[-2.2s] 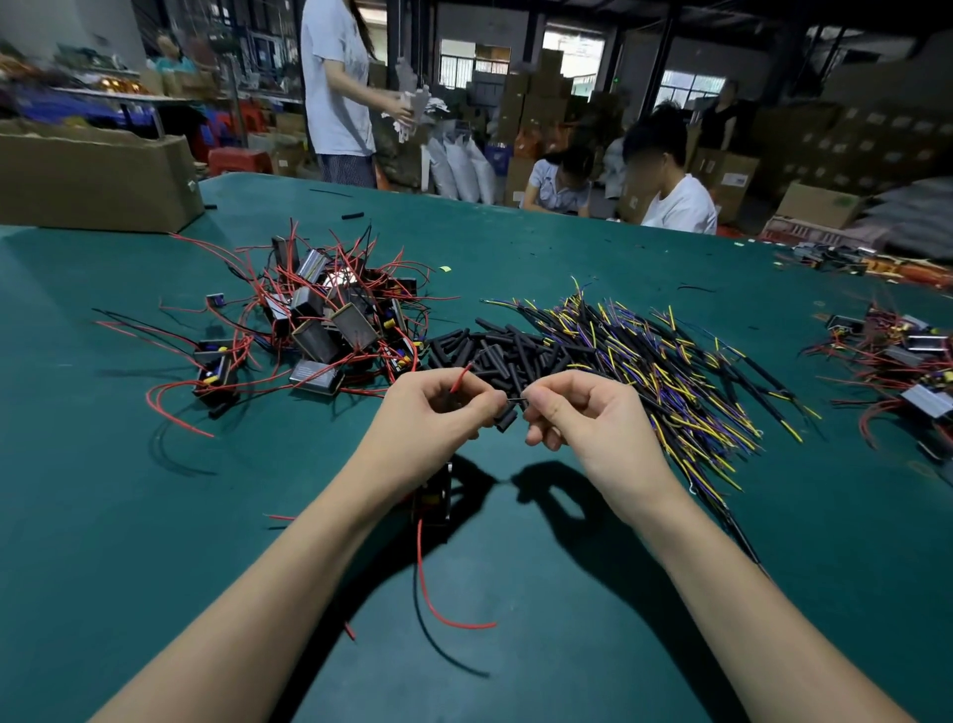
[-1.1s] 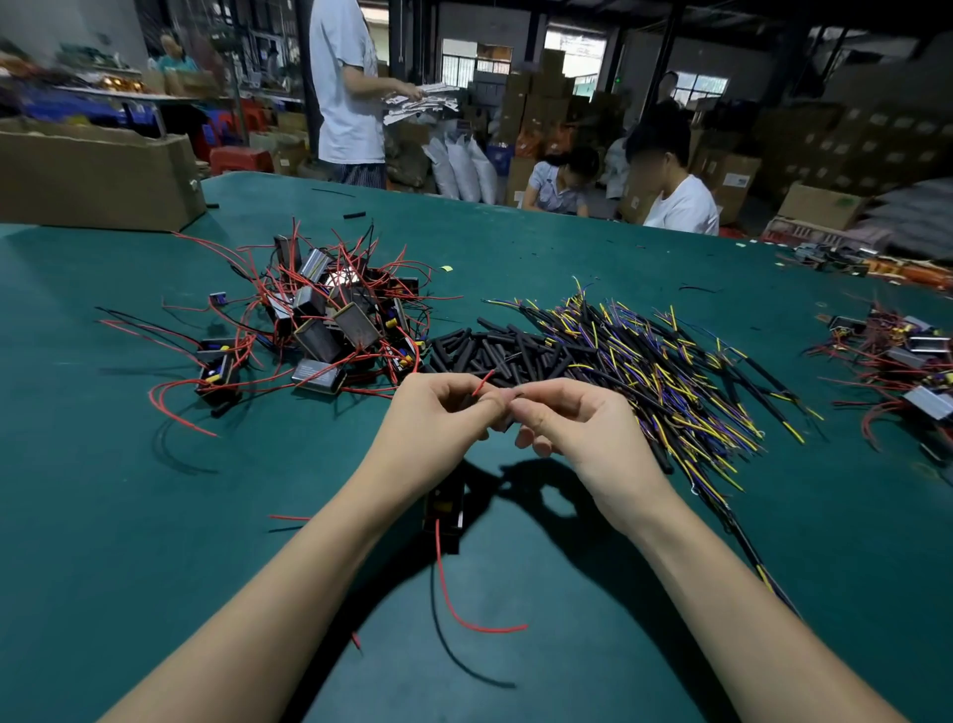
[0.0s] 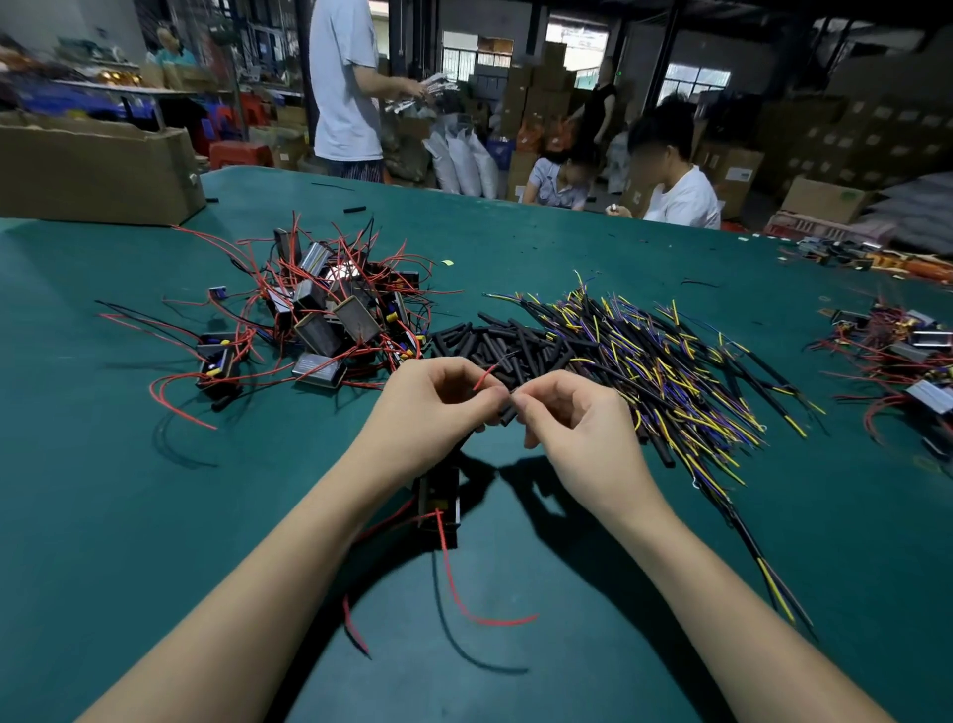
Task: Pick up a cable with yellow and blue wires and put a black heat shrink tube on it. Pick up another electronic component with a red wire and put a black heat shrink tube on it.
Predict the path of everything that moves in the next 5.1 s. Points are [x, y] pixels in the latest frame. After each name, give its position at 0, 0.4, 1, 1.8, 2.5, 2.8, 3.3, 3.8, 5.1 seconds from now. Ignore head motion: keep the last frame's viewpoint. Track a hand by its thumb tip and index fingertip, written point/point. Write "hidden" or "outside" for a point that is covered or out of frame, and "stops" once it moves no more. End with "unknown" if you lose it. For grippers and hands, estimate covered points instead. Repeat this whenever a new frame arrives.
black cable with yellow and blue wires: hidden hidden hidden hidden hidden [612, 373] [650, 331] [581, 372] [568, 378]
left hand: [502, 392]/[506, 401] [504, 401]/[501, 417] [495, 401]/[496, 416] [509, 399]/[508, 408] [511, 391]/[510, 393] [517, 389]/[502, 392] [495, 372]/[504, 379] [489, 368]/[505, 382] [461, 353]/[482, 368]
right hand: [512, 397]/[508, 406] [522, 399]/[528, 414] [528, 393]/[524, 396] [522, 404]/[520, 423] [646, 335]/[634, 344] [614, 370]/[615, 372] [650, 270]/[646, 279] [621, 349]/[625, 359] [613, 373]/[612, 368]

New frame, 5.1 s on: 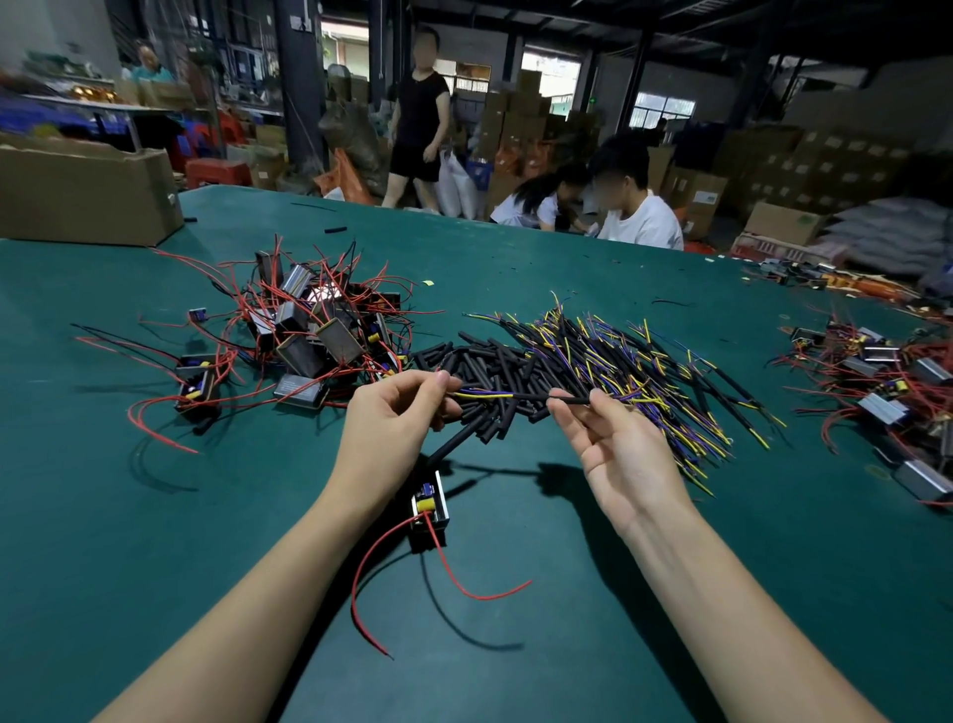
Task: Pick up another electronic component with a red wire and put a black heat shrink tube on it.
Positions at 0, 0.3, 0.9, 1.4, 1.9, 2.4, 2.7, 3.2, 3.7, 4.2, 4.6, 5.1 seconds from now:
joined electronic modules with red wires: [427, 502] [430, 499] [437, 504] [440, 509] [441, 517] [440, 522] [440, 518] [441, 511] [435, 515] [429, 526] [424, 533] [421, 539]
black cable with yellow and blue wires: [545, 397] [544, 397] [623, 415] [508, 408] [515, 410] [510, 415] [518, 406] [516, 396] [513, 393] [517, 411] [524, 409] [526, 419]
left hand: [441, 373]/[462, 388] [441, 378]/[455, 379] [458, 382]/[472, 384] [477, 387]/[484, 409] [485, 404]/[494, 416] [497, 417]/[506, 424] [471, 386]/[496, 386] [495, 397]/[499, 395] [497, 394]/[504, 402] [500, 412]/[506, 422] [508, 408]/[501, 414] [509, 427]/[499, 425]
right hand: [587, 391]/[587, 386] [586, 390]/[590, 384] [590, 345]/[572, 349] [510, 411]/[502, 419] [513, 416]/[515, 406] [510, 411]/[500, 411] [524, 404]/[523, 415] [519, 394]/[514, 403] [511, 396]/[504, 387] [517, 404]/[516, 409] [518, 403]/[516, 411] [515, 409]/[513, 417]

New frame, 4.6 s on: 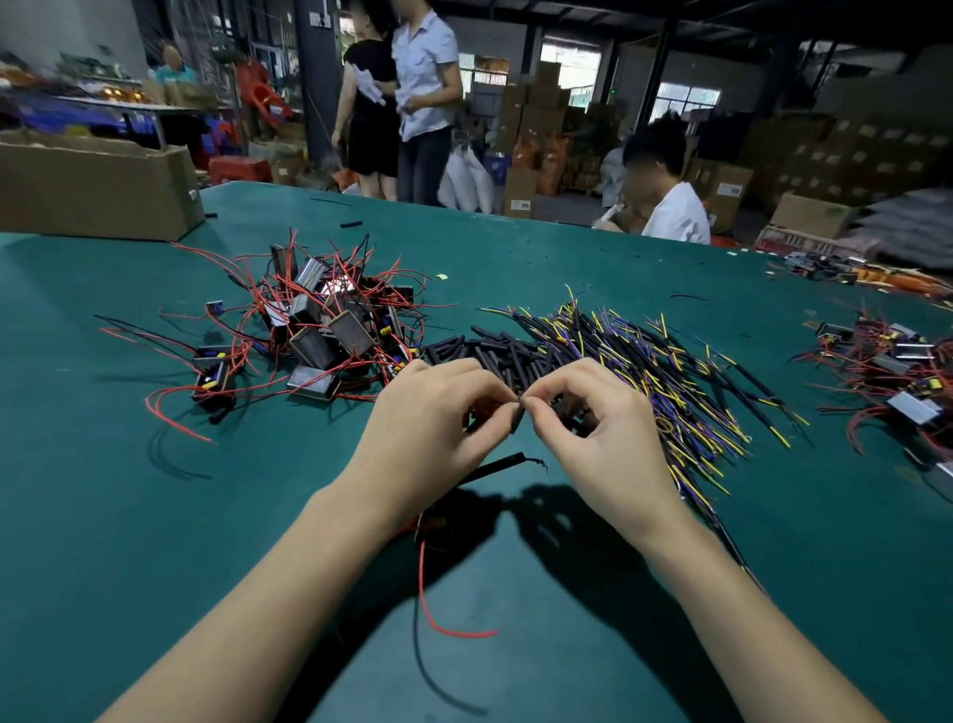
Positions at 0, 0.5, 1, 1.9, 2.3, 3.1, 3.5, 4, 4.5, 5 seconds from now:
joined electronic modules with red wires: [432, 525] [429, 531] [423, 525] [422, 532] [427, 531] [397, 541] [411, 537] [416, 530] [426, 533] [377, 535]
black cable with yellow and blue wires: [533, 402] [536, 412] [529, 415] [527, 404] [533, 409] [548, 435] [566, 425] [596, 464] [573, 417] [512, 410]
left hand: [517, 401]/[510, 407] [518, 420]/[508, 418] [507, 404]/[506, 428] [510, 416]/[509, 428] [514, 408]/[508, 412] [499, 433]/[497, 431] [509, 403]/[497, 421] [516, 400]/[525, 399] [519, 408]/[523, 416] [503, 443]/[501, 451]
right hand: [527, 397]/[525, 404] [525, 403]/[522, 410] [522, 403]/[523, 414] [534, 406]/[531, 415] [522, 412]/[516, 413] [513, 427]/[514, 433] [519, 419]/[525, 434] [530, 414]/[523, 435] [531, 410]/[534, 421] [518, 408]/[514, 414]

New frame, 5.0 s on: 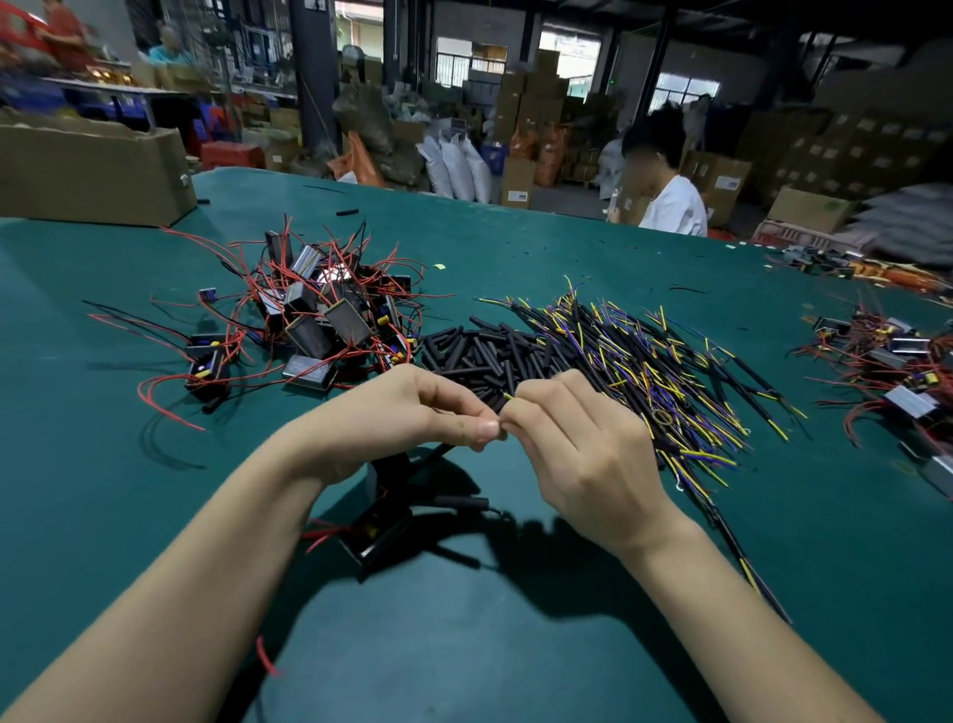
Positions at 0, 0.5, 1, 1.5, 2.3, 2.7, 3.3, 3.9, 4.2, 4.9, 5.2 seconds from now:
joined electronic modules with red wires: [377, 526] [414, 520] [412, 514] [413, 515] [422, 511] [424, 512] [425, 516] [447, 519] [445, 523] [432, 530] [427, 528]
black cable with yellow and blue wires: [514, 401] [539, 391] [531, 385] [537, 384] [532, 401] [527, 391] [518, 404] [538, 390] [542, 385] [538, 389] [584, 449]
left hand: [504, 434]/[502, 443] [502, 400]/[507, 399] [513, 404]/[515, 387] [524, 416]/[512, 408] [495, 411]/[507, 424] [497, 365]/[513, 405] [513, 388]/[505, 414] [510, 373]/[509, 400] [516, 394]/[517, 402] [504, 399]/[502, 421] [499, 403]/[508, 427]
right hand: [519, 399]/[515, 405] [519, 398]/[513, 404] [524, 391]/[517, 390] [532, 391]/[525, 393] [537, 405]/[528, 406] [528, 403]/[528, 401] [517, 414]/[519, 415] [532, 397]/[535, 398] [534, 389]/[536, 392] [527, 394]/[530, 405] [535, 397]/[535, 406]

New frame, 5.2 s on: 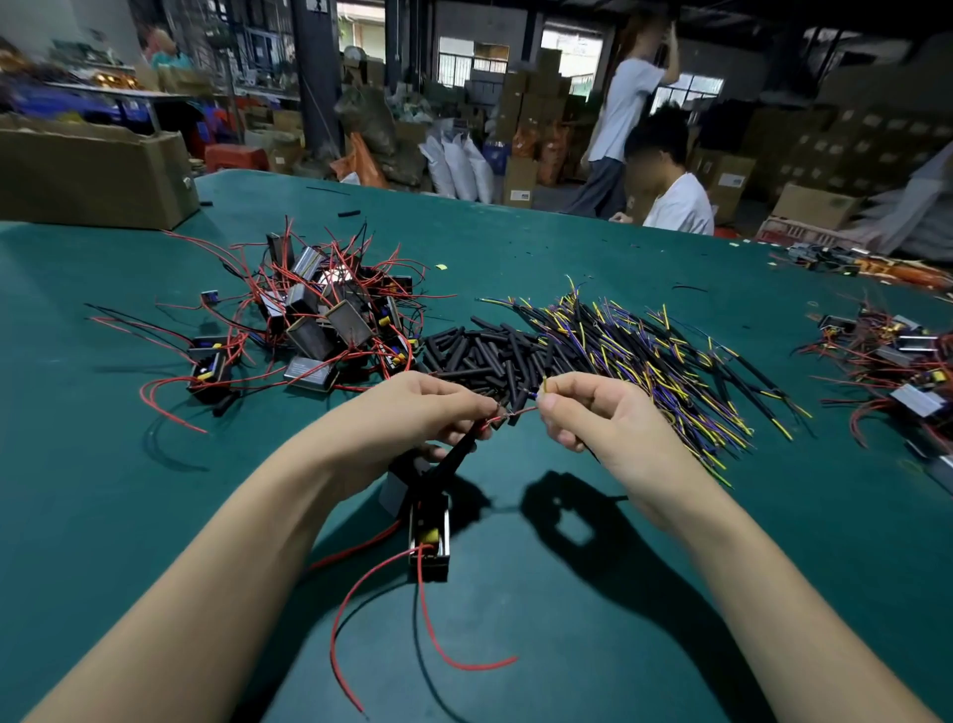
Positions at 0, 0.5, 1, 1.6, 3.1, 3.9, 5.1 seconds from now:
joined electronic modules with red wires: [427, 529] [428, 521] [432, 514] [422, 515] [447, 555] [451, 528] [461, 522]
black cable with yellow and blue wires: [585, 450] [583, 462] [577, 456] [526, 407] [566, 433] [523, 404] [529, 388]
left hand: [499, 404]/[509, 428] [509, 403]/[518, 413] [507, 400]/[521, 404] [505, 401]/[508, 419] [510, 415]/[506, 439] [497, 390]/[505, 406] [519, 388]/[527, 398]
right hand: [536, 397]/[536, 407] [524, 415]/[524, 424] [525, 407]/[522, 414] [517, 411]/[517, 409] [526, 422]/[526, 429] [519, 402]/[517, 405] [528, 390]/[527, 390]

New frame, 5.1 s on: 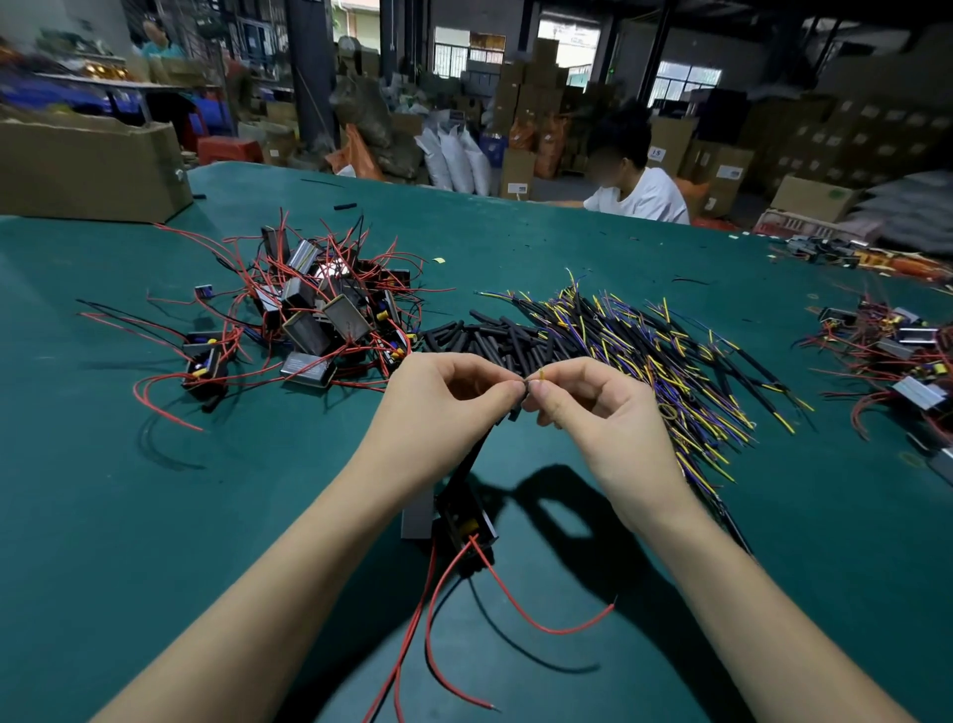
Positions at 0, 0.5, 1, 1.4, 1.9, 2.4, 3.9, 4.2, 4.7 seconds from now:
joined electronic modules with red wires: [463, 519] [458, 553] [463, 550] [461, 552] [455, 565] [441, 566] [427, 557] [427, 548] [427, 549]
black cable with yellow and blue wires: [532, 383] [557, 411] [540, 405] [576, 414] [565, 446] [566, 440] [569, 426] [605, 485] [586, 475]
left hand: [521, 383]/[530, 393] [508, 398]/[509, 418] [518, 409]/[522, 398] [517, 418]/[511, 421] [520, 419]/[513, 428] [504, 421]/[507, 438] [508, 425]/[495, 429] [521, 417]/[509, 428] [532, 424]/[515, 434]
right hand: [530, 385]/[529, 385] [529, 401]/[528, 405] [530, 412]/[528, 417] [527, 413]/[526, 423] [528, 434]/[527, 438] [522, 419]/[513, 420] [523, 427]/[529, 437] [532, 425]/[535, 437] [535, 435]/[541, 449]

